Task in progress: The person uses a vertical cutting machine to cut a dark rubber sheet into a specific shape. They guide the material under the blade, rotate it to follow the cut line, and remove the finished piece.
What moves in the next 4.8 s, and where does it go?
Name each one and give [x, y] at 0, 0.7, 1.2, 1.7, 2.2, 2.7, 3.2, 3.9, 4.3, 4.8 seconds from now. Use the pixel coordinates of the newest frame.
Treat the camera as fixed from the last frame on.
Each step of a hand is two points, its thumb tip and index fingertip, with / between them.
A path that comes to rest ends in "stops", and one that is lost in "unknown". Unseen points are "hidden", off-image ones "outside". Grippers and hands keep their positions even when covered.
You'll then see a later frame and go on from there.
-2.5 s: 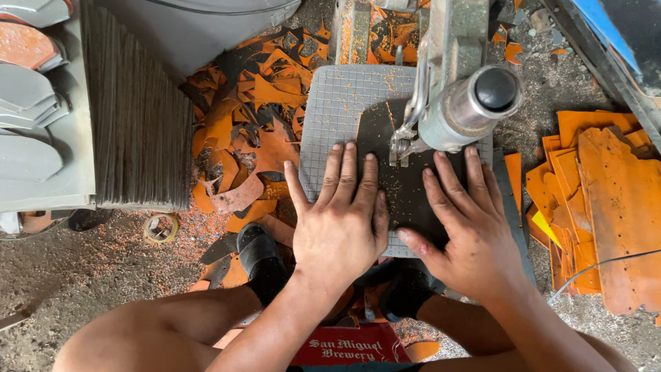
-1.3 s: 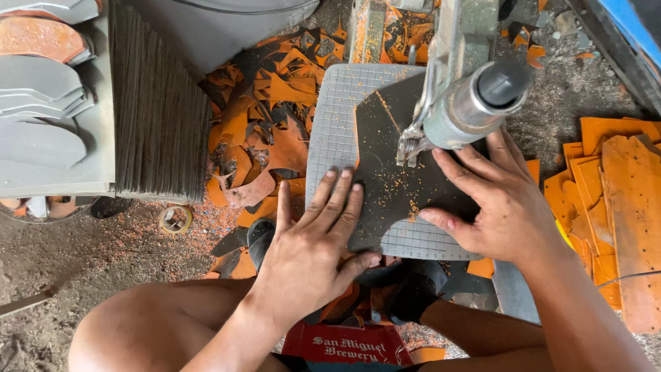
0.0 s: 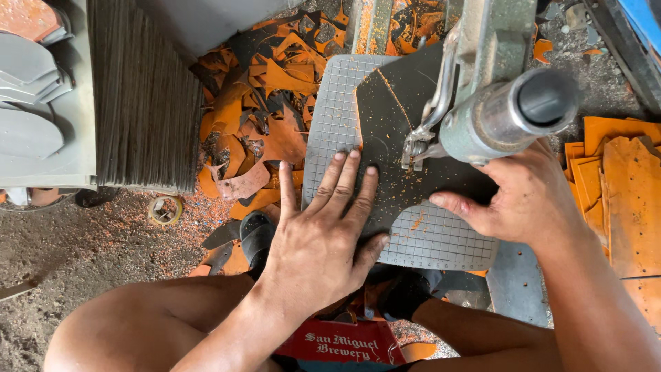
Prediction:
dark rubber sheet: [413, 129] [413, 118] [412, 103] [404, 90] [396, 84] [391, 75] [395, 60] [532, 81] [510, 173] [560, 165]
left hand: [383, 239]/[368, 169] [383, 223]/[372, 155] [386, 212]/[374, 145] [397, 206]/[373, 144] [404, 200]/[372, 142] [380, 219]/[368, 155] [375, 199]/[350, 163] [367, 172]/[393, 128] [378, 182]/[392, 131] [390, 196]/[387, 121]
right hand: [435, 201]/[446, 152] [434, 189]/[457, 147] [435, 178]/[455, 118] [438, 160]/[468, 126] [449, 142]/[472, 116] [450, 127]/[467, 104] [457, 112]/[467, 92] [465, 180]/[535, 108] [451, 214]/[506, 168] [416, 219]/[462, 197]

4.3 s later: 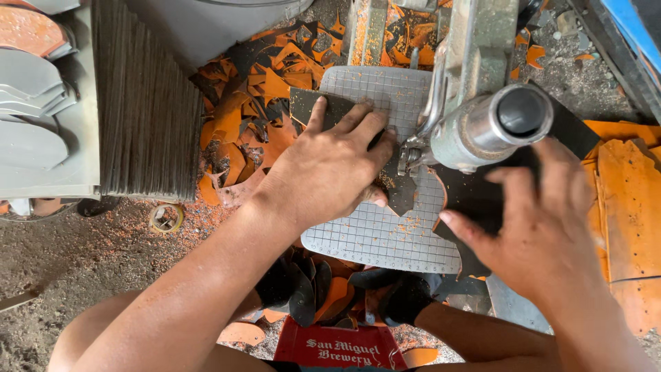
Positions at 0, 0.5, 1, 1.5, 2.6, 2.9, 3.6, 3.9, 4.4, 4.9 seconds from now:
dark rubber sheet: [501, 178] [548, 169] [551, 167] [555, 167] [553, 159] [548, 157] [549, 148] [551, 146] [554, 136] [560, 126]
small curved dark rubber piece: [356, 134] [353, 135] [347, 135] [347, 134] [368, 190] [372, 190] [367, 183] [368, 178] [368, 164] [370, 136]
left hand: [375, 189]/[387, 139] [387, 201]/[382, 130] [386, 192]/[378, 128] [391, 191]/[373, 120] [370, 229]/[356, 177] [376, 231]/[365, 185] [383, 221]/[375, 183] [382, 216]/[377, 181] [386, 204]/[378, 173] [390, 168]/[382, 143]
right hand: [446, 218]/[497, 173] [413, 224]/[456, 202] [412, 214]/[455, 191] [411, 209]/[455, 188] [435, 187]/[432, 170] [424, 205]/[433, 173] [428, 185]/[433, 161] [429, 178]/[433, 158] [431, 169]/[432, 153] [432, 164]/[457, 126]

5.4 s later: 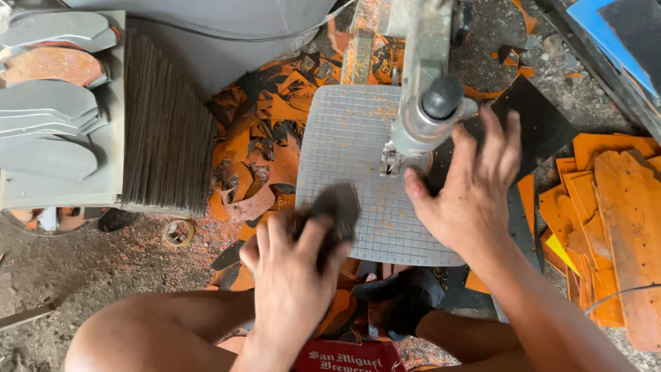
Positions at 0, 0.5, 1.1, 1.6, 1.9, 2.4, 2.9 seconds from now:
dark rubber sheet: [511, 139] [471, 189] [463, 186] [435, 192] [419, 220] [437, 222] [409, 242]
left hand: [345, 248]/[325, 222] [405, 273]/[401, 232] [415, 278]/[411, 233] [383, 291]/[381, 250] [356, 288]/[355, 258] [386, 320]/[397, 288] [394, 343]/[372, 286]
right hand: [414, 174]/[460, 127] [512, 203]/[523, 180] [435, 253]/[477, 184] [405, 261]/[430, 213] [367, 315]/[393, 255] [426, 309]/[438, 262] [423, 331]/[418, 282]

